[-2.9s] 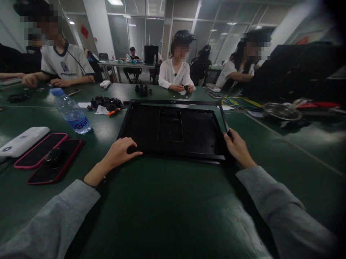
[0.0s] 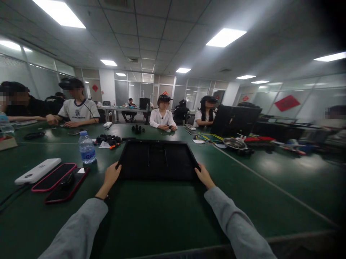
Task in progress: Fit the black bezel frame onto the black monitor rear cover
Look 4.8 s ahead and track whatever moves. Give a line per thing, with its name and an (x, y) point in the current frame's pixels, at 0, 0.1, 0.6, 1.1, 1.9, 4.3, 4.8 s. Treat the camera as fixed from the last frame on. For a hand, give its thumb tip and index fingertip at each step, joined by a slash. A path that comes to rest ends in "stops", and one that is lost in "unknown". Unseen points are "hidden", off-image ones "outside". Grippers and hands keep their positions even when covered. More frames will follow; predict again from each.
black rectangular bezel frame: (157, 160) (157, 160) (155, 169) (154, 169) (152, 173) (154, 161) (151, 157)
black monitor rear cover: (157, 160) (157, 160) (157, 160) (157, 160) (152, 171) (266, 187) (266, 187)
left hand: (120, 165)/(122, 162) (118, 167)/(119, 164) (110, 178)/(110, 173) (110, 178)/(109, 174) (105, 177)/(104, 172) (107, 171)/(103, 168) (102, 173)/(105, 178)
right hand: (196, 167)/(195, 163) (197, 170)/(195, 164) (199, 176)/(197, 171) (198, 176)/(196, 170) (195, 179)/(194, 171) (206, 173)/(213, 161) (195, 178)/(194, 173)

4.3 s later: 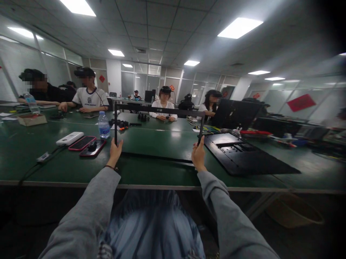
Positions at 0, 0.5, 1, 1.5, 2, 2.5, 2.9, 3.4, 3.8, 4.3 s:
black rectangular bezel frame: (158, 135) (155, 133) (165, 134) (161, 132) (161, 131) (162, 132) (157, 142) (161, 140) (160, 145) (161, 144)
left hand: (122, 140)/(118, 139) (120, 139)/(121, 145) (132, 144)/(130, 146) (127, 143)/(126, 145) (126, 142)/(125, 143) (126, 142)/(124, 141) (126, 145)/(123, 145) (126, 145)/(125, 142) (126, 145)/(125, 144) (129, 143)/(126, 142)
right hand: (197, 144)/(203, 136) (189, 151)/(189, 148) (201, 153)/(200, 150) (198, 150)/(197, 149) (200, 148)/(201, 147) (200, 148)/(199, 148) (196, 152)/(197, 150) (199, 152)/(199, 146) (195, 153)/(194, 149) (198, 148)/(195, 149)

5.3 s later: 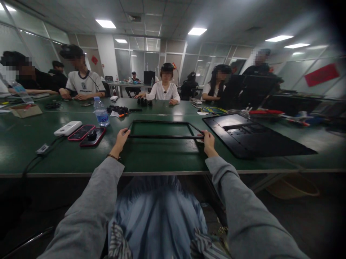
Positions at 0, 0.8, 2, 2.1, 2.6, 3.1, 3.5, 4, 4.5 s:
left hand: (129, 131)/(128, 129) (130, 137)/(131, 132) (129, 135)/(129, 131) (129, 136)/(129, 132) (128, 137)/(128, 134) (137, 135)/(133, 124) (139, 138)/(139, 132) (144, 139)/(139, 135) (139, 136)/(139, 136)
right hand: (206, 130)/(202, 132) (202, 137)/(203, 133) unknown

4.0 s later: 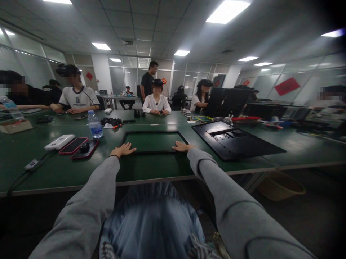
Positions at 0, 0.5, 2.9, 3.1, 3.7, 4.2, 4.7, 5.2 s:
black rectangular bezel frame: (155, 142) (155, 142) (149, 117) (153, 121) (156, 135) (154, 138) (153, 137) (152, 136)
black monitor rear cover: (231, 140) (231, 140) (160, 140) (153, 138) stops
left hand: (136, 148)/(132, 145) (132, 146)/(132, 146) (129, 139)/(125, 140) (131, 142)/(126, 141) (135, 147)/(131, 146) (121, 143)/(118, 139) stops
right hand: (170, 146)/(175, 143) (177, 143)/(176, 146) (186, 145)/(187, 136) (190, 136)/(191, 134) (190, 142)/(189, 138) (189, 143)/(188, 139) (187, 143)/(187, 140) (187, 141)/(187, 137)

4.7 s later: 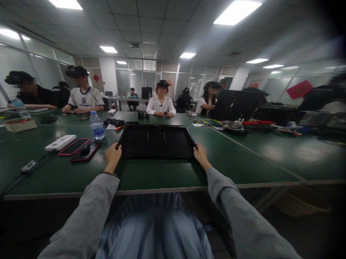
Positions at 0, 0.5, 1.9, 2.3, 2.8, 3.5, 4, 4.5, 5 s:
left hand: (120, 146)/(118, 144) (120, 145)/(117, 143) (121, 147)/(119, 146) (119, 146)/(116, 145) (154, 148)/(151, 140) (156, 150)/(153, 145) (156, 150)/(153, 145) (134, 144)/(132, 138) (113, 146)/(110, 143)

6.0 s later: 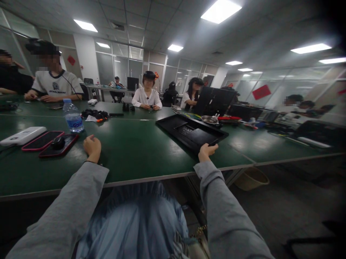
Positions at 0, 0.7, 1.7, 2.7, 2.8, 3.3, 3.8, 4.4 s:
black rectangular bezel frame: (191, 131) (216, 130) (146, 123) (143, 129) (141, 136) (146, 136) stops
black monitor rear cover: (191, 133) (211, 136) stops
left hand: (95, 140)/(93, 136) (95, 140)/(95, 136) (101, 132)/(101, 134) (102, 137)/(101, 135) (104, 140)/(103, 138) (108, 139)/(108, 137) (124, 148)/(121, 143) (124, 147)/(120, 145)
right hand: (207, 145)/(216, 143) (201, 136)/(212, 128) (181, 134)/(188, 128) unknown

